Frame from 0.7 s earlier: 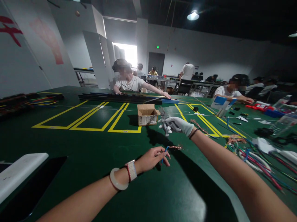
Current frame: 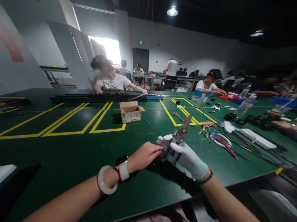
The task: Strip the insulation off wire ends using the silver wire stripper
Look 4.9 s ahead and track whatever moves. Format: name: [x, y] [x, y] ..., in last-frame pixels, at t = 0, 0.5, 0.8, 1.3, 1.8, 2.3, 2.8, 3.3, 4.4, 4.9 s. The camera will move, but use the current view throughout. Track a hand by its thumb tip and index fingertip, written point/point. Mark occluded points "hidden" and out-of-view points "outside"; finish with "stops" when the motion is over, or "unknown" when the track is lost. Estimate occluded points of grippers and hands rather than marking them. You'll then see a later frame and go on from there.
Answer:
silver wire stripper: [181, 133] [191, 129] [206, 134] [224, 151] [247, 145] [237, 140] [234, 142] [231, 141] [230, 142] [229, 138]
short blue wire with copper end: [165, 149] [175, 141] [176, 127] [186, 122] [184, 122] [182, 123] [181, 124] [181, 124] hidden hidden
bundle of stripped copper wires: [208, 126] [208, 126] [208, 126] [208, 126] [208, 126] [208, 126] [208, 126] [210, 125] [197, 103] [185, 104]
left hand: [163, 151]/[163, 155] [173, 146]/[175, 154] [174, 134]/[174, 138] [183, 121]/[181, 119] [201, 137]/[197, 134] [193, 128]/[192, 127] [210, 136]/[209, 132] [209, 131]/[205, 129] [198, 106]/[197, 107] [183, 112]/[182, 112]
right hand: [172, 145]/[166, 139] [182, 142]/[177, 137] [198, 142]/[191, 138] [215, 161]/[206, 154] [234, 150]/[236, 146] [230, 144]/[233, 140] [230, 145]/[233, 141] [228, 145]/[230, 140] [226, 144]/[229, 138] [221, 138]/[224, 135]

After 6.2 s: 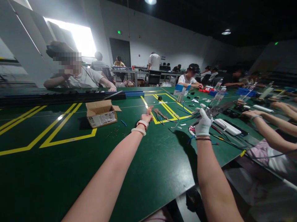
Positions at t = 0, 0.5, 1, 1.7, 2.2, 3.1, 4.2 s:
silver wire stripper: [213, 113] [209, 111] [162, 115] [120, 126] [121, 133] [130, 130] [210, 141]
green wire with red tip: [179, 124] [181, 125] [150, 130] [92, 147] [96, 150] [102, 162] [101, 166]
left hand: [154, 113]/[152, 113] [159, 115]/[158, 115] [153, 137]/[151, 135] [96, 145]/[100, 143] [98, 147]/[104, 146] [108, 158]/[112, 153] [110, 158]/[113, 156]
right hand: [201, 109]/[201, 106] [195, 111]/[195, 108] [153, 121]/[151, 116] [114, 139]/[113, 132] [116, 146]/[114, 141] [123, 140]/[121, 135] [205, 145]/[209, 144]

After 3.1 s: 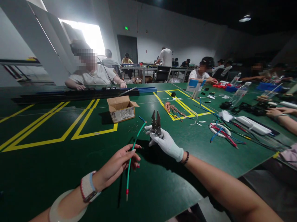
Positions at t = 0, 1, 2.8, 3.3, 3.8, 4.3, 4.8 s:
silver wire stripper: [156, 125] [235, 139] [240, 123] [211, 120] [154, 117] [156, 124] [156, 130]
green wire with red tip: [131, 155] [131, 159] [131, 159] [130, 160] [127, 157] [129, 158] [129, 162]
long blue wire: [216, 134] [216, 134] [213, 128] [213, 130] [212, 133] stops
left hand: [137, 152]/[138, 147] [139, 152]/[139, 150] [139, 153]/[141, 151] [138, 152]/[139, 150] [133, 145]/[136, 145] [134, 148]/[136, 149] [136, 151]/[138, 152]
right hand: [151, 134]/[147, 129] [230, 143]/[234, 143] [239, 126]/[241, 125] [204, 126]/[196, 122] [151, 125]/[147, 120] [149, 134]/[146, 130] [162, 132]/[155, 120]

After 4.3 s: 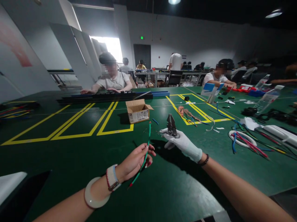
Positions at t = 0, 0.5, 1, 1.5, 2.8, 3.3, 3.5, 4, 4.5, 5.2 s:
green wire with red tip: [146, 157] [147, 160] [148, 161] [150, 162] [151, 161] [150, 161] [150, 162] [148, 170] [143, 163] [144, 139]
left hand: [151, 147]/[152, 149] [153, 151]/[154, 152] [154, 153]/[155, 155] [154, 156]/[156, 159] [153, 156]/[156, 161] [154, 156]/[156, 160] [154, 156]/[156, 160] [155, 157]/[153, 159] [152, 147]/[154, 151] [145, 140]/[146, 148]
right hand: [165, 135]/[162, 132] [177, 135]/[171, 123] [181, 133]/[176, 118] [182, 134]/[176, 118] [173, 134]/[171, 124] [178, 131]/[176, 119] [179, 131]/[177, 118] [180, 132]/[176, 119] [185, 131]/[179, 117] [188, 126]/[181, 114]

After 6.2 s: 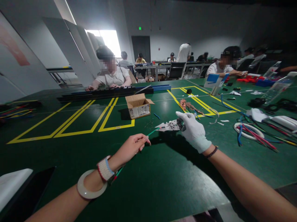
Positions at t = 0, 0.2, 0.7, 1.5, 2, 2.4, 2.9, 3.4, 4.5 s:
green wire with red tip: [138, 147] [134, 157] [146, 141] [146, 141] [146, 141] [147, 142] [146, 144] [140, 157] [139, 161]
left hand: [150, 137]/[151, 144] [150, 139]/[151, 145] [150, 139]/[151, 146] [150, 139]/[152, 147] [151, 140]/[152, 147] [151, 141]/[152, 147] [152, 141]/[154, 147] [154, 145]/[156, 150] [153, 146]/[157, 149]
right hand: [186, 126]/[178, 113] [185, 125]/[178, 111] [185, 123]/[176, 112] [183, 123]/[177, 117] [182, 124]/[178, 121] [182, 125]/[179, 123] [182, 124]/[177, 117] [184, 126]/[174, 115] [184, 123]/[175, 114]

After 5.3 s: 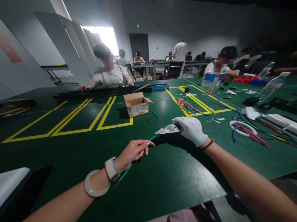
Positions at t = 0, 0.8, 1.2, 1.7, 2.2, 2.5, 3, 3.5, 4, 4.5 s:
silver wire stripper: [169, 129] [168, 128] [173, 124] [172, 129] [172, 131] [171, 131] [171, 129] [168, 128] [171, 123] [166, 126]
green wire with red tip: [135, 158] [136, 159] [138, 159] [136, 160] [135, 161] [134, 160] [132, 162] [135, 161] [138, 161] [138, 164]
left hand: [151, 142]/[155, 145] [151, 141]/[154, 145] [153, 145]/[157, 149] [152, 147]/[157, 148] [152, 147]/[156, 152] [151, 147]/[154, 153] [150, 144]/[153, 151] [150, 143]/[152, 147] [150, 143]/[151, 145] [151, 144]/[153, 145]
right hand: [177, 124]/[174, 122] [173, 129]/[167, 123] [183, 122]/[175, 110] [183, 120]/[174, 111] [182, 119]/[174, 110] [182, 120]/[173, 111] [183, 120]/[175, 115] [178, 125]/[172, 121] [178, 124]/[173, 112] [179, 124]/[173, 112]

